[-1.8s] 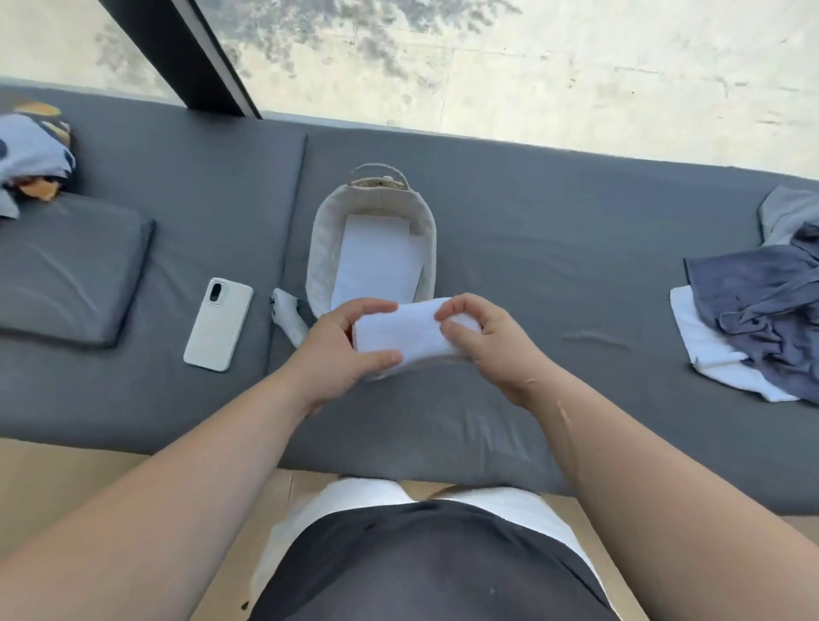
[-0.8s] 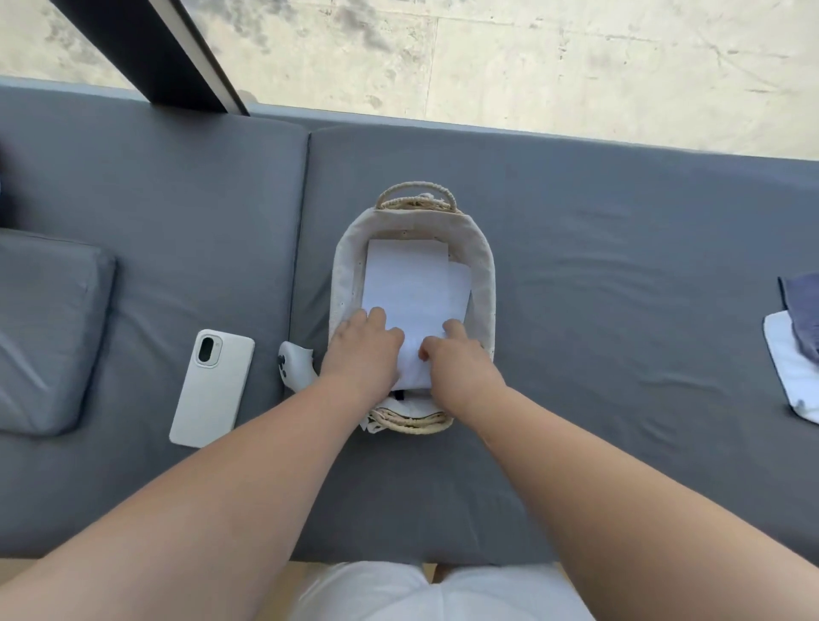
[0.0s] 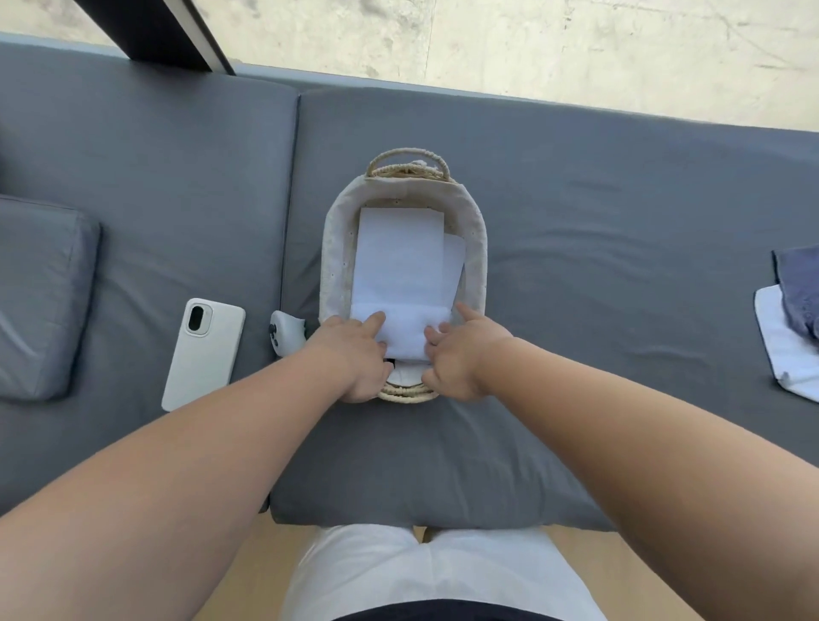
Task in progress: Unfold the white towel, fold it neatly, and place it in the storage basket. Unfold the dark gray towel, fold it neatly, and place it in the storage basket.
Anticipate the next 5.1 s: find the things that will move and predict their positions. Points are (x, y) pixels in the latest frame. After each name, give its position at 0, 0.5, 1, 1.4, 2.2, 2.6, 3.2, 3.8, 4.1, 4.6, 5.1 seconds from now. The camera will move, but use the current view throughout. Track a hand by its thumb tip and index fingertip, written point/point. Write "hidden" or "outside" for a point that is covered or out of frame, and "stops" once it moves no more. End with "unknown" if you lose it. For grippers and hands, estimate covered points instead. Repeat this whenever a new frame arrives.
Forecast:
left hand: (393, 358)/(384, 339) (387, 360)/(382, 343) (398, 369)/(387, 352) (474, 363)/(453, 283) outside outside outside outside outside outside outside
right hand: (427, 365)/(428, 341) (425, 369)/(419, 339) (440, 368)/(444, 360) (532, 373)/(570, 297) outside outside outside outside outside outside outside

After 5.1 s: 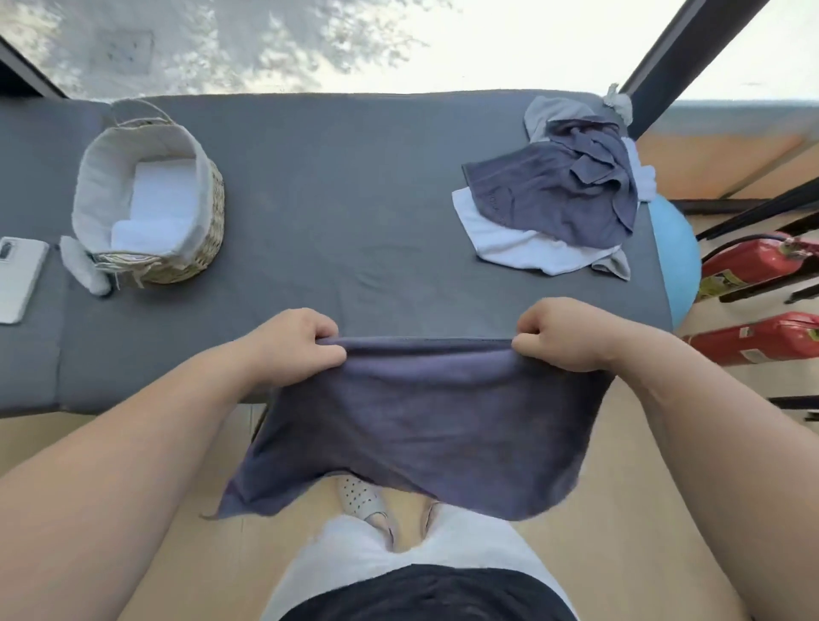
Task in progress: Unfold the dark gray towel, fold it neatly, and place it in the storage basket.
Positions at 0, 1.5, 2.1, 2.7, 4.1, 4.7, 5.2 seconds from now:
dark gray towel: (422, 423) (400, 320) (394, 317) (385, 315) (365, 289) (352, 297) (366, 320)
left hand: (336, 352)/(308, 350) (380, 265)/(362, 238) (370, 301)/(351, 263) (262, 302)/(245, 299) (241, 361)/(230, 373) (211, 361)/(204, 368) (269, 350)/(261, 361)
right hand: (519, 342)/(546, 352) (425, 278)/(433, 249) (431, 295)/(452, 252) (338, 331)/(346, 277) (213, 309)/(229, 278) (185, 290)/(202, 250) (236, 271)/(245, 277)

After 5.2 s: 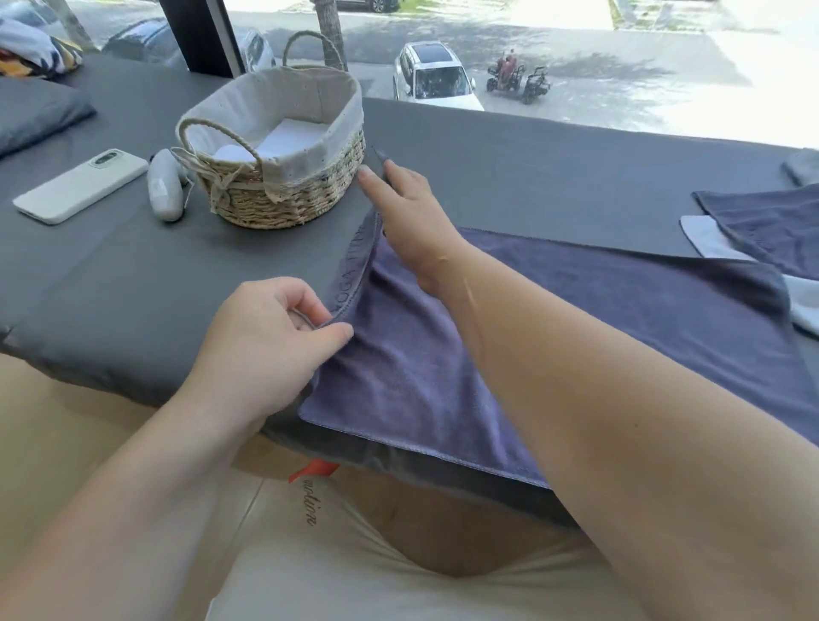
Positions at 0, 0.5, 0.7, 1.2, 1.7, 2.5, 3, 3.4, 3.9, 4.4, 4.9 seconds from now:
dark gray towel: (544, 327) (578, 369) (583, 372) (600, 339) (623, 344) (632, 391) (638, 374) (637, 372) (623, 399) (588, 373) (447, 331)
left hand: (346, 326)/(325, 335) (549, 411)/(541, 411) (544, 424)/(548, 418) (640, 419)/(652, 418) (705, 439)/(711, 435) (570, 422)/(498, 406) (559, 451)/(551, 398) (492, 442)/(503, 410) (454, 466)/(444, 454) (431, 455)/(427, 444) (282, 390)/(290, 387)
right hand: (352, 167)/(358, 196) (553, 218)/(531, 228) (521, 246)/(530, 245) (622, 285)/(621, 228) (643, 289)/(640, 227) (544, 337)/(572, 338) (707, 506)/(694, 461) (779, 496)/(762, 494) (558, 325)/(547, 309) (463, 266)/(486, 266) (339, 247)/(367, 227)

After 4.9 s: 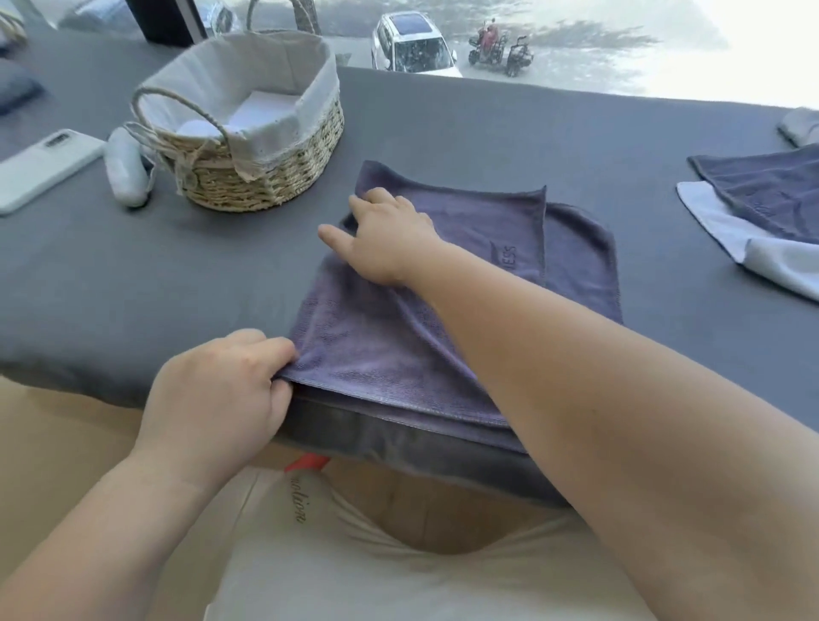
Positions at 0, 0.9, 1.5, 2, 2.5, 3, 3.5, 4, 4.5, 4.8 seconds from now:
dark gray towel: (442, 314) (445, 305) (448, 302) (475, 314) (490, 316) (506, 316) (504, 323) (508, 328) (508, 328) (501, 322)
left hand: (269, 384)/(278, 381) (571, 429)/(537, 412) (563, 386)/(524, 402) (622, 447)/(595, 448) (656, 448)/(636, 454) (656, 445)/(641, 450) (695, 506)/(658, 495) (503, 300)/(472, 241) (475, 218)/(456, 184) (462, 195)/(456, 193)
right hand: (323, 228)/(352, 206) (553, 242)/(545, 217) (536, 219)/(536, 199) (599, 268)/(596, 246) (636, 262)/(628, 237) (641, 256)/(656, 227) (636, 280)/(651, 246) (523, 329)/(564, 251) (540, 260)/(571, 218) (599, 228)/(601, 223)

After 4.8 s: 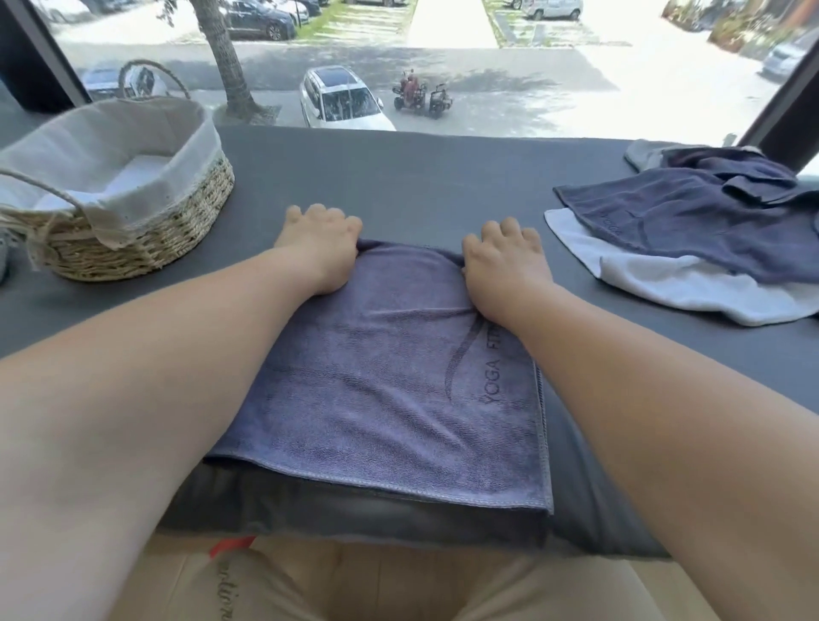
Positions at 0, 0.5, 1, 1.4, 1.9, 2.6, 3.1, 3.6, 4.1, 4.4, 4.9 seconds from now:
dark gray towel: (397, 359) (403, 319) (397, 358) (395, 360) (391, 363) (391, 363) (389, 359) (371, 368) (434, 371) (465, 358) (469, 356)
left hand: (348, 240)/(344, 238) (341, 196)/(334, 193) (272, 330)/(292, 321) (268, 397)/(279, 394) (369, 339)/(370, 296) (353, 363)/(306, 291) (294, 340)/(296, 293) (259, 368)/(253, 301) (420, 332)/(422, 268) (503, 360)/(481, 292) (488, 373)/(438, 302)
right hand: (476, 258)/(479, 253) (496, 211)/(482, 194) (513, 354)/(501, 346) (496, 410)/(487, 416) (375, 347)/(391, 300) (428, 365)/(483, 301) (350, 380)/(389, 305) (314, 399)/(376, 310) (476, 299)/(446, 308) (499, 326)/(501, 292) (502, 336)/(494, 320)

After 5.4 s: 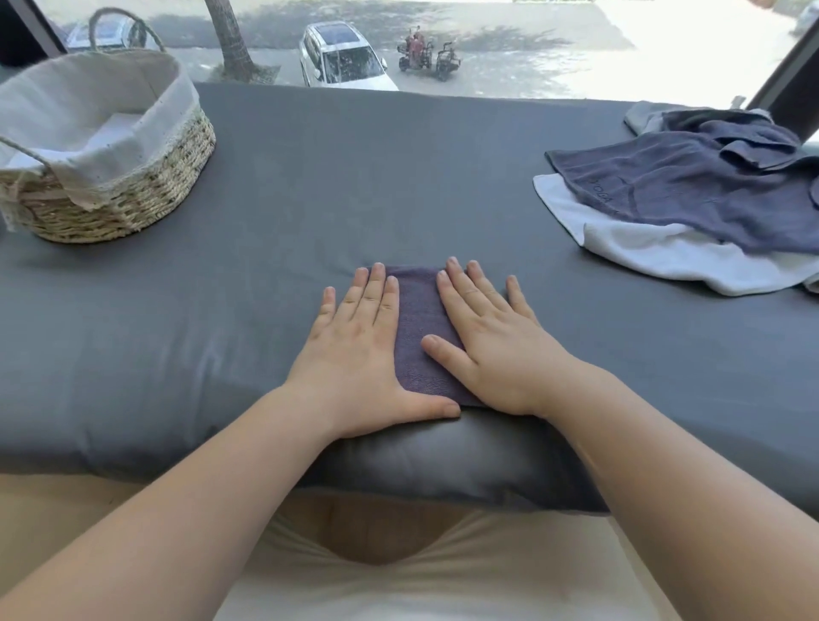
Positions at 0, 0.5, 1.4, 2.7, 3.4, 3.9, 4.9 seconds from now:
dark gray towel: (422, 333) (422, 333) (422, 333) (383, 327) (395, 344) (382, 347) (387, 336)
left hand: (460, 403)/(389, 272) (421, 316)/(384, 264) (363, 265)/(351, 229) (347, 314)/(338, 292) (422, 409)/(389, 280) (412, 419)/(363, 289) (381, 327)/(370, 271)
right hand: (430, 335)/(442, 270) (419, 341)/(438, 268) (417, 391)/(444, 369) (419, 342)/(416, 296) (417, 405)/(416, 311) (358, 365)/(405, 274) (388, 323)/(410, 263)

